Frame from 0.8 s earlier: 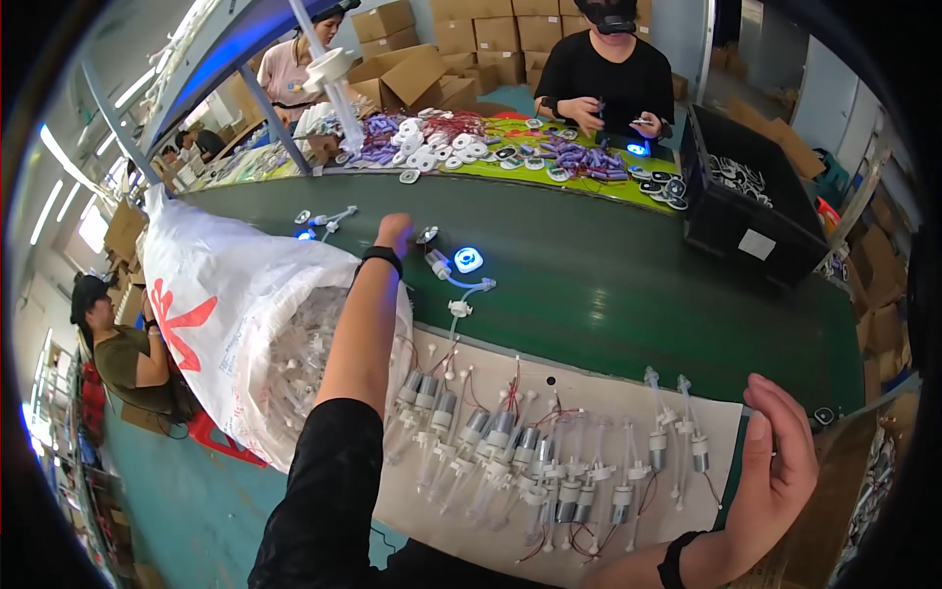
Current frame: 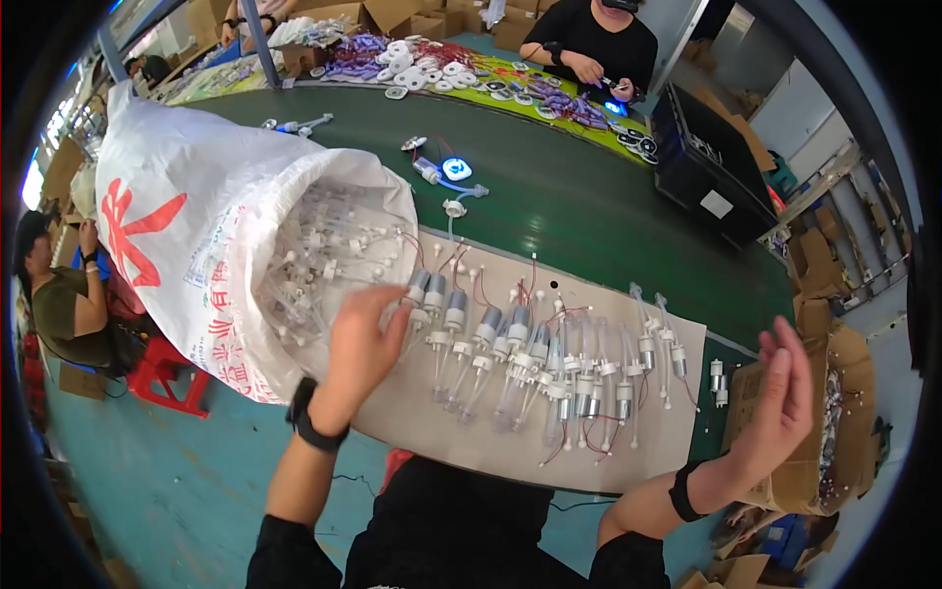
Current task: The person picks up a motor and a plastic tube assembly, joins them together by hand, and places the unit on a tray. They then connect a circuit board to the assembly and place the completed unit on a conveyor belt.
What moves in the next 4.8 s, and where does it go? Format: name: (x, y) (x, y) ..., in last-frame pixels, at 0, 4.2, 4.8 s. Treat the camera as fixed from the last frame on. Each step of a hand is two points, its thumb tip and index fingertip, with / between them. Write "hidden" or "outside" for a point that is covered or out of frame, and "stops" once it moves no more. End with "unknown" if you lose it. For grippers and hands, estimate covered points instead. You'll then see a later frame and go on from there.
left hand: (403, 309)/(402, 293) (345, 282)/(342, 255) (466, 170)/(451, 158)

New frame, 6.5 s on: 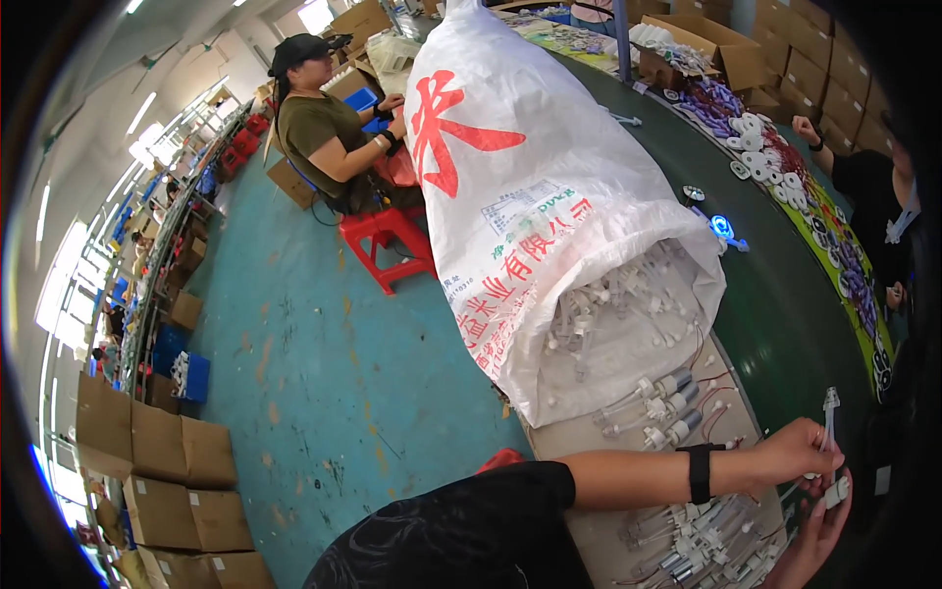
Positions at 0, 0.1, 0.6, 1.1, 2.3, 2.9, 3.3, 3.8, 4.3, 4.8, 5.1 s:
small silver motor with white cap and red wire: (836, 492) (834, 489) (837, 488) (828, 513) (807, 481) (806, 482) (806, 482) (805, 483) (810, 444) (812, 407) (815, 411)
clear plastic tube assembly with white connector: (827, 442) (826, 440) (822, 444) (816, 434) (818, 447) (816, 447) (824, 450) (825, 449) (810, 409) (805, 395) (809, 393)
left hand: (838, 458)/(831, 467) (837, 454)/(828, 468) (843, 435)/(832, 458) (826, 443)/(826, 451) (827, 431)/(816, 447) (823, 444)/(818, 452) (824, 451)/(817, 458) (826, 452)/(818, 459) (819, 416)/(818, 401) (814, 383)/(816, 373) (817, 385)/(819, 368)
right hand: (822, 504)/(841, 477) (821, 499)/(840, 471) (822, 505)/(840, 485) (817, 524)/(841, 503) (810, 493)/(829, 471) (807, 493)/(830, 472) (810, 492)/(835, 470) (809, 494)/(835, 473) (826, 508)/(856, 489) (817, 520)/(848, 496) (822, 513)/(855, 494)

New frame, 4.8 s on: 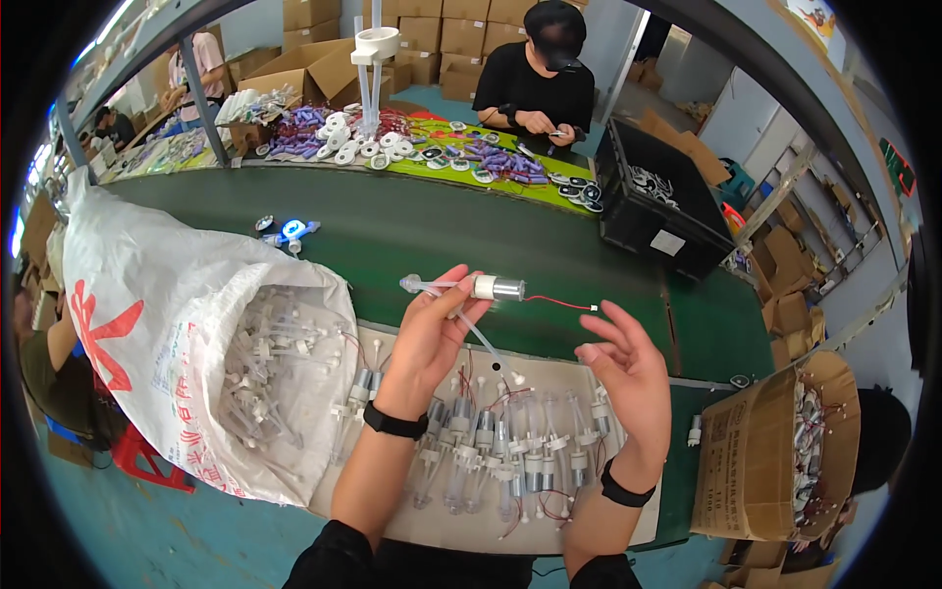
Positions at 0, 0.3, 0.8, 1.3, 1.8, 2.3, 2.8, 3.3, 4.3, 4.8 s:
small silver motor with white cap and red wire: (500, 289) (505, 288) (537, 335) (663, 412) (628, 477) stops
clear plastic tube assembly with white connector: (455, 299) (457, 295) (489, 318) (659, 383) (619, 462) stops
small silver motor with white cap and red wire: (695, 433) (695, 433) (695, 433) (695, 433) (695, 433) (695, 433) (689, 420) (765, 363) (756, 363) (752, 363)
left hand: (462, 280)/(467, 268) (464, 280)/(467, 263) (517, 324)/(510, 280) (556, 393)/(568, 345) (526, 343)/(539, 322) (517, 336)/(529, 318) (510, 324)/(522, 306) (372, 386)/(376, 351) (261, 417)/(268, 397) (237, 386)/(234, 355)
right hand: (593, 350)/(610, 304) (589, 344)/(617, 295) (529, 379)/(557, 307) (648, 416)/(662, 378) (617, 484)/(632, 460) (668, 458)/(689, 437) (690, 430)/(702, 418) (768, 373)/(768, 340) unknown

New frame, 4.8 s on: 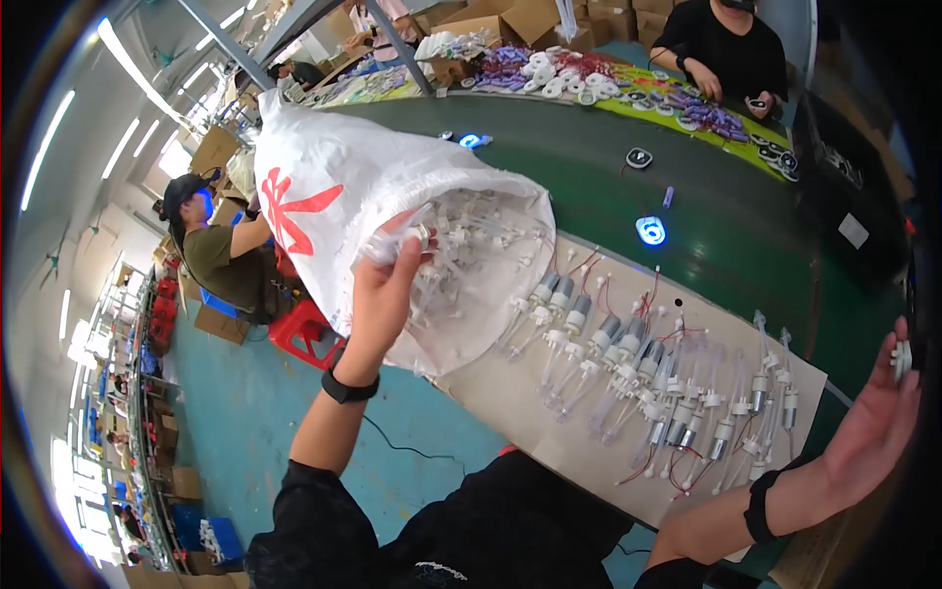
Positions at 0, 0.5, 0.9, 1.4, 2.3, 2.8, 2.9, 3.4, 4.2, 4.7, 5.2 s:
small silver motor with white cap and red wire: (901, 361) (792, 277) (769, 256) (764, 256) (759, 259) (770, 264) (737, 251) (722, 236) (812, 226) hidden hidden
clear plastic tube assembly with white connector: (412, 239) (671, 212) (696, 241) (705, 247) (712, 249) (701, 232) (671, 222) (676, 255) (778, 259) (762, 263) (744, 270)
round circuit board with wired battery and blue light: (639, 158) (639, 158) (639, 158) (639, 158) (639, 158) (639, 158) (639, 158) (639, 158) (639, 158) (594, 154) (627, 136)
left hand: (424, 248)/(429, 224) (677, 204)/(686, 203) (709, 226)/(719, 230) (723, 235)/(732, 240) (729, 239)/(734, 243) (730, 246)/(731, 251) (700, 237)/(702, 239) (662, 218)/(682, 218) (697, 189)/(692, 196) (595, 150)/(580, 140) (634, 141)/(629, 133)

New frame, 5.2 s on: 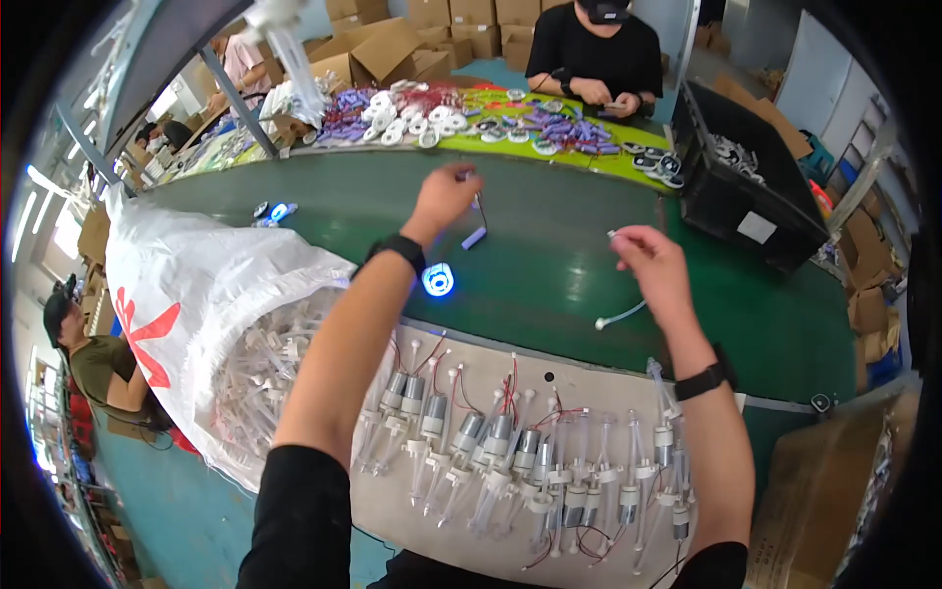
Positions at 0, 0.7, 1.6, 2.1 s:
clear plastic tube assembly with white connector: (626, 312) (572, 331) (531, 323) (514, 324)
round circuit board with wired battery and blue light: (467, 178) (482, 270) (502, 265) (487, 269)
left hand: (476, 182)/(471, 171) (480, 268)/(474, 246) (517, 277)/(515, 272) (484, 265)/(485, 247)
right hand: (619, 241)/(615, 237) (562, 267)/(560, 261) (530, 281)/(532, 273) (516, 274)/(515, 265)

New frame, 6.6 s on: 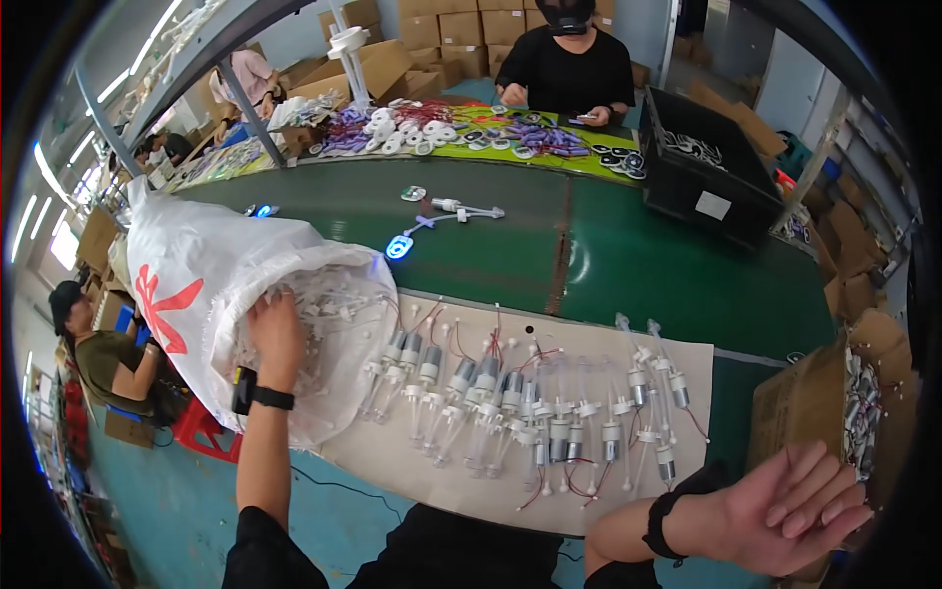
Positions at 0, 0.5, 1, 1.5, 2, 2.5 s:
clear plastic tube assembly with white connector: hidden (319, 307) (298, 267) (466, 242) (507, 258) (526, 259)
left hand: (289, 313)/(288, 298) (305, 318)/(308, 293) (298, 276)/(293, 254) (460, 249)/(469, 220) (503, 258)/(507, 226) (521, 264)/(521, 230)
right hand: (860, 508)/(822, 525) (863, 490)/(819, 511) (857, 481)/(810, 498) (664, 360)/(659, 384) (523, 336)/(559, 286) (542, 328)/(559, 297)

